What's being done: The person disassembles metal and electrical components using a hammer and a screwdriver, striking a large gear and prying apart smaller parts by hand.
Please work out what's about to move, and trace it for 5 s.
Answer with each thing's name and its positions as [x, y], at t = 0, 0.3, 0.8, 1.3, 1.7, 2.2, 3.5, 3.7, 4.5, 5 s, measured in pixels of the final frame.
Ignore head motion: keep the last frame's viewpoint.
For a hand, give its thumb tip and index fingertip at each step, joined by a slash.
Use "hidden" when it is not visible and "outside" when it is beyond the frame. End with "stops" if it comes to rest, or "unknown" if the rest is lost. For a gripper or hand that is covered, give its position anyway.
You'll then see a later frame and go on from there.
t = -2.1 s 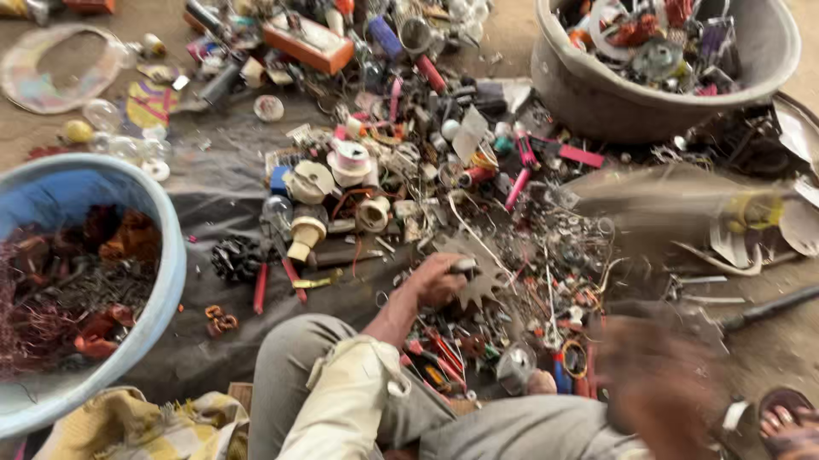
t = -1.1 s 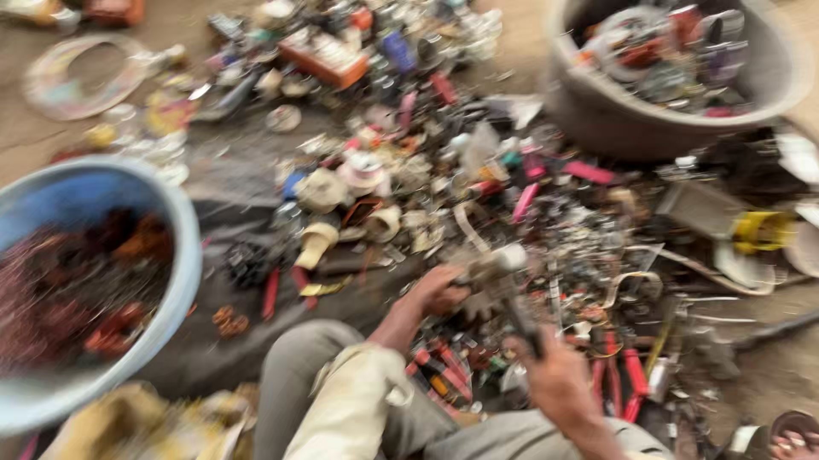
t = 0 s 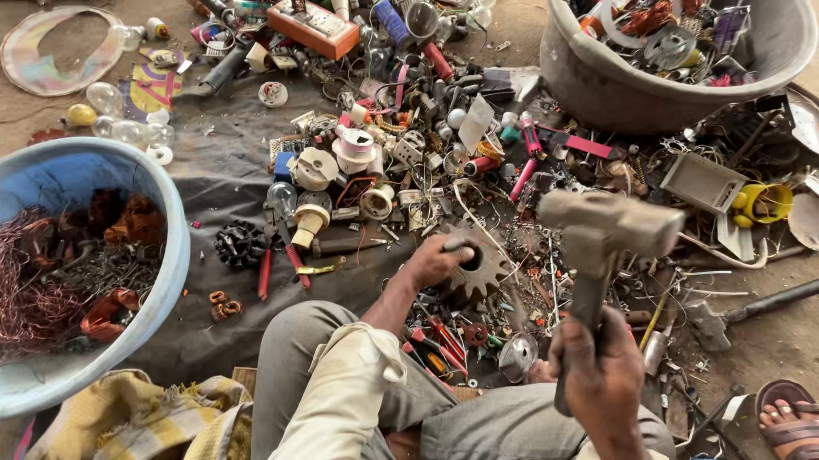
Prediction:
steel-headed hammer: [594, 275] [582, 292] [756, 342] [653, 285] [543, 272] [525, 280] [519, 292] [506, 285] stops
small metal part with copper winding: [457, 244] [462, 253] [468, 257] [466, 251] [465, 253] [458, 254] [449, 278] [474, 294] [459, 279] [451, 272]
left hand: [471, 252]/[478, 249] [475, 263]/[477, 248] [473, 266]/[471, 262] [472, 263]/[472, 255] [470, 264]/[470, 254] [466, 262]/[468, 247] [426, 233]/[437, 226] [474, 272]/[480, 272] [422, 300]/[422, 295] [437, 264]/[422, 261]
right hand: [571, 321]/[568, 317] [547, 324]/[560, 315] [639, 360]/[632, 326] [558, 348]/[566, 333] [544, 327]/[551, 318] [524, 317]/[534, 305] [495, 303]/[522, 286] [480, 319]/[478, 291] [518, 271]/[521, 251] [459, 282]/[471, 255]

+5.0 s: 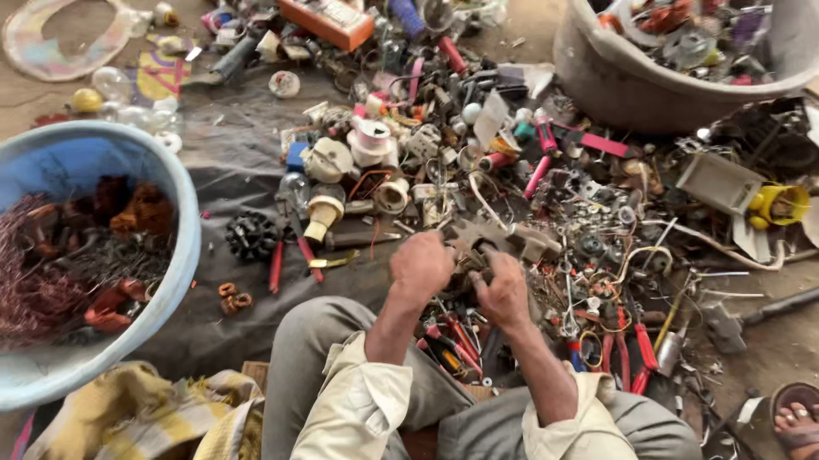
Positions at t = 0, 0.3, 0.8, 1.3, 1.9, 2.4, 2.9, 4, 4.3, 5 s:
steel-headed hammer: [520, 271] [520, 271] [530, 271] [513, 266] [512, 263] [524, 251] [520, 259] [513, 272] stops
small metal part with copper winding: [466, 259] [474, 248] [460, 245] [457, 240] [460, 242] [469, 239] [468, 243] [501, 262] [523, 252] [463, 255]
left hand: [452, 252]/[437, 249] [455, 256]/[470, 244] [459, 264]/[451, 252] [455, 257]/[448, 244] [452, 250]/[449, 255] [455, 244]/[459, 246] [453, 248]/[465, 242] [499, 271]/[507, 265] [441, 227]/[436, 214] [429, 208]/[431, 201]
right hand: [474, 269]/[485, 243] [479, 270]/[480, 245] [518, 279]/[513, 288] [504, 294]/[517, 276] [503, 296]/[517, 270] [514, 298]/[527, 272] [508, 299]/[515, 281] [508, 271]/[514, 250] [509, 259]/[523, 235] [465, 262]/[465, 246]

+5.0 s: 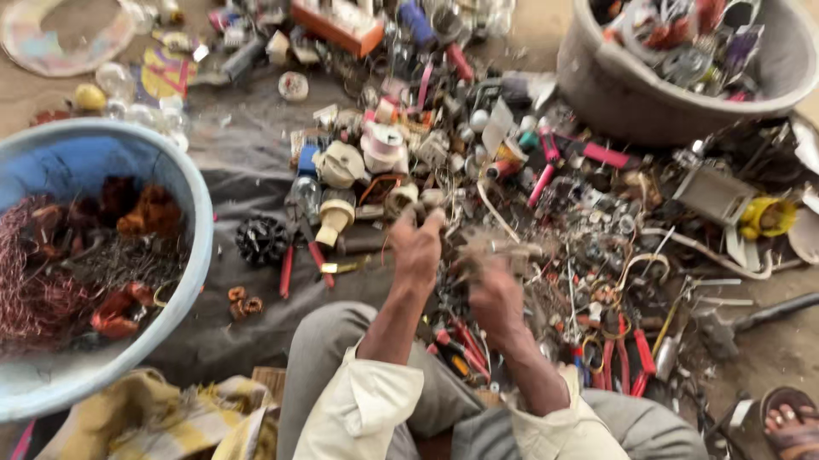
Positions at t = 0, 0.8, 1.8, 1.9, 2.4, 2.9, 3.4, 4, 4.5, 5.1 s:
small metal part with copper winding: [471, 262] [426, 271] [500, 251] [486, 259] [480, 260] [480, 262] [519, 283] [506, 291] stops
left hand: [441, 215]/[442, 208] [398, 186]/[396, 177] [425, 198]/[423, 190] [428, 198]/[424, 187] [446, 200]/[438, 195] [474, 237]/[466, 239] [520, 281]/[513, 275] [501, 279]/[504, 279] [455, 237]/[454, 237] [501, 311]/[504, 274]
right hand: [473, 269]/[472, 253] [410, 274]/[417, 259] [479, 251]/[490, 240] [471, 257]/[481, 246] [473, 262]/[480, 241] [475, 274]/[491, 247] [522, 294]/[519, 274] [516, 300]/[514, 280] [513, 292]/[510, 280] [520, 289]/[504, 281]

